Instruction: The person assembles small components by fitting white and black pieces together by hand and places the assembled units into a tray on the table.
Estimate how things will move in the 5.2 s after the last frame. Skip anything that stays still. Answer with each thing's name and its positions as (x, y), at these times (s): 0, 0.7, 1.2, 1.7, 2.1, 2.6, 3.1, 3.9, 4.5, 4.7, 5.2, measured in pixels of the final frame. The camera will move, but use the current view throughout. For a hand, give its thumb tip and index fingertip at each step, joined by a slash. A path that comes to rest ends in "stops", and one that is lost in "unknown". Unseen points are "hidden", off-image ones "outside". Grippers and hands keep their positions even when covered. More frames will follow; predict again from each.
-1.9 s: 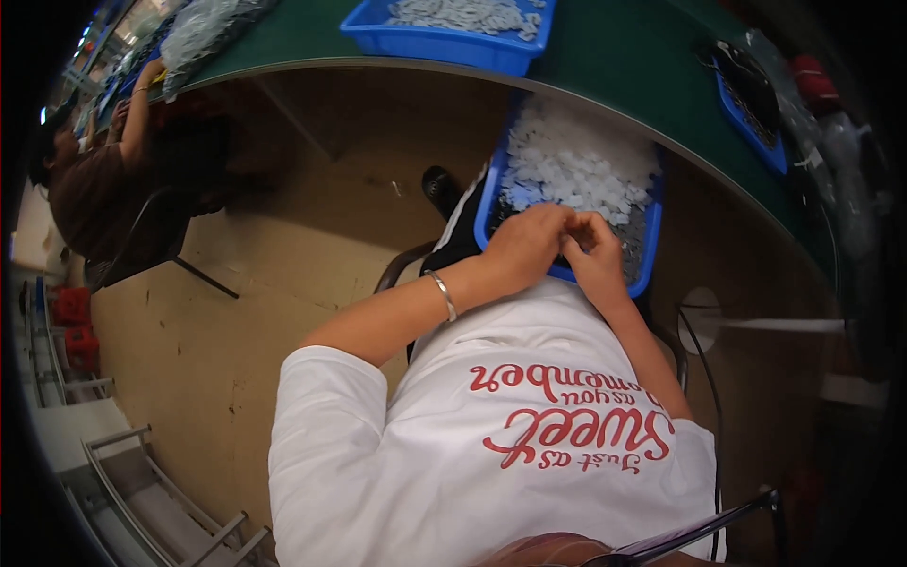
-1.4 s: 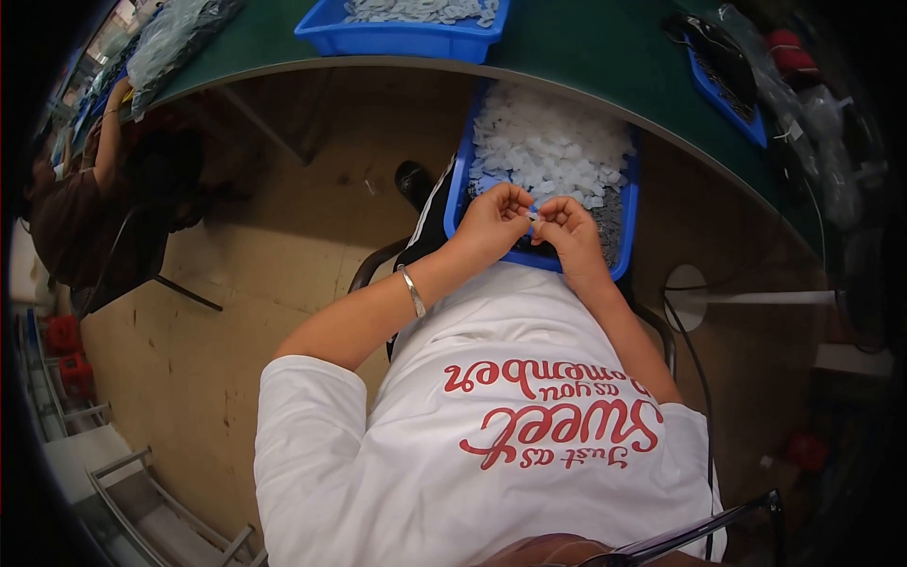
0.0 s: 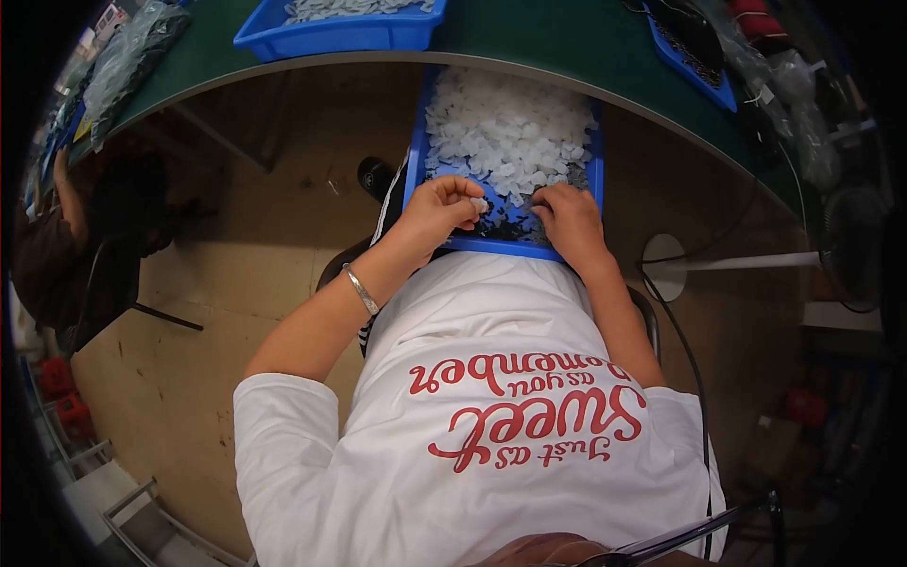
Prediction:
tiny grey metal clip: hidden (539, 193) (504, 204) (496, 207) hidden hidden hidden hidden hidden hidden hidden
left hand: (483, 205)/(480, 196) (482, 202)/(482, 193) (481, 201)/(482, 190) (486, 205)/(491, 192) (490, 213)/(495, 196) (490, 210)/(493, 194) (489, 207)/(494, 192) (491, 208)/(493, 197) outside (442, 24)/(442, 9) (457, 190)/(451, 179)
right hand: (540, 210)/(541, 202) (542, 196)/(540, 192) (515, 206)/(508, 200) (504, 214)/(503, 202) (506, 213)/(506, 199) (501, 211)/(499, 206) (506, 210)/(500, 202) (504, 210)/(500, 202) (507, 217)/(506, 208) (498, 228)/(497, 214) (487, 217)/(488, 208)

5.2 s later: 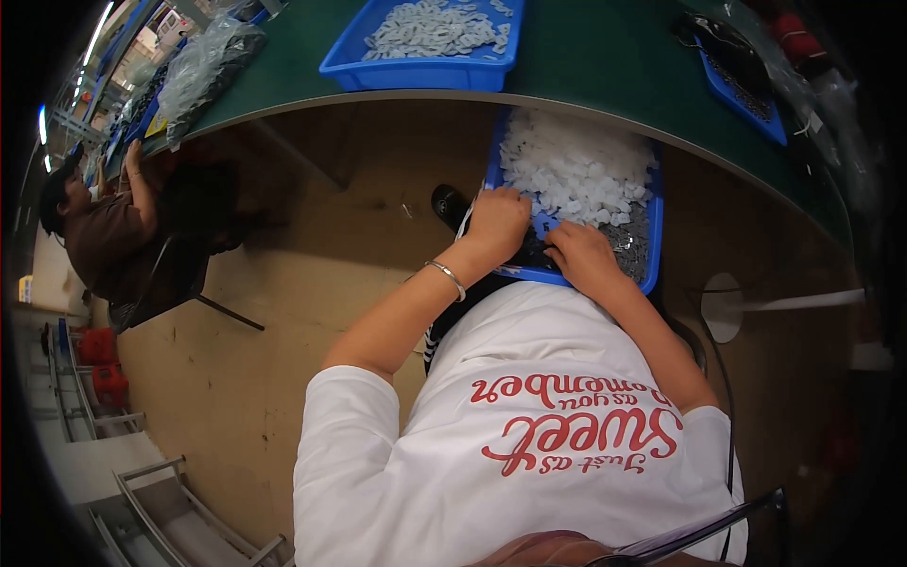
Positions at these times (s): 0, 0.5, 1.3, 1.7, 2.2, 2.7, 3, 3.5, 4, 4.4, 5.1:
left hand: (526, 223)/(521, 213) (523, 212)/(527, 209) (528, 231)/(539, 219) (526, 228)/(535, 219) (525, 220)/(523, 216) (520, 220)/(520, 215) (527, 226)/(527, 222) (532, 225)/(530, 219) (535, 224)/(533, 218) (540, 231)/(538, 225) (545, 239)/(541, 231)
right hand: (553, 251)/(554, 243) (553, 251)/(557, 249) (546, 256)/(548, 254) (542, 258)/(544, 255) (539, 260)/(538, 252) (546, 244)/(545, 243) (551, 238)/(546, 232) (552, 235)/(556, 225) stops

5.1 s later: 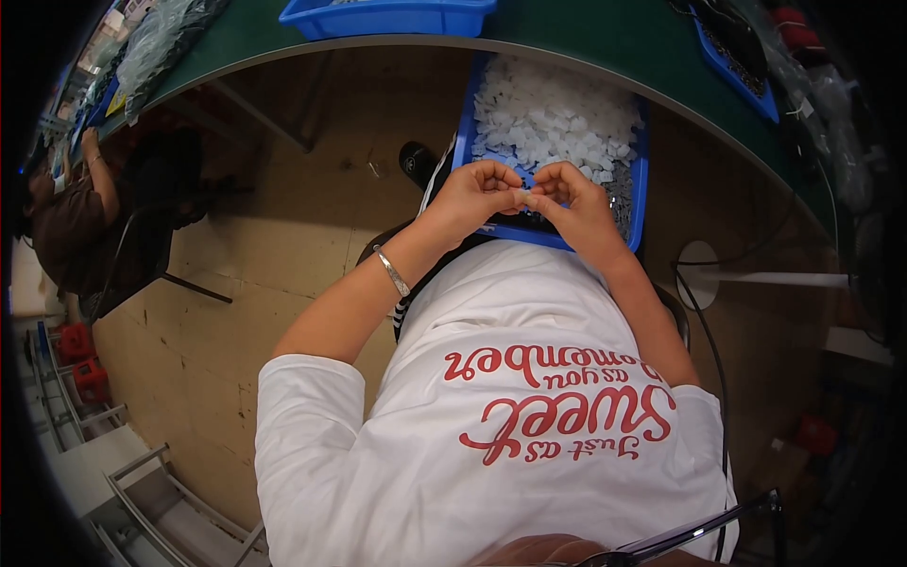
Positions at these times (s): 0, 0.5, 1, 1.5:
right hand: (532, 199)/(540, 184) (531, 199)/(538, 189) (533, 202)/(539, 192) (612, 190)/(618, 181)

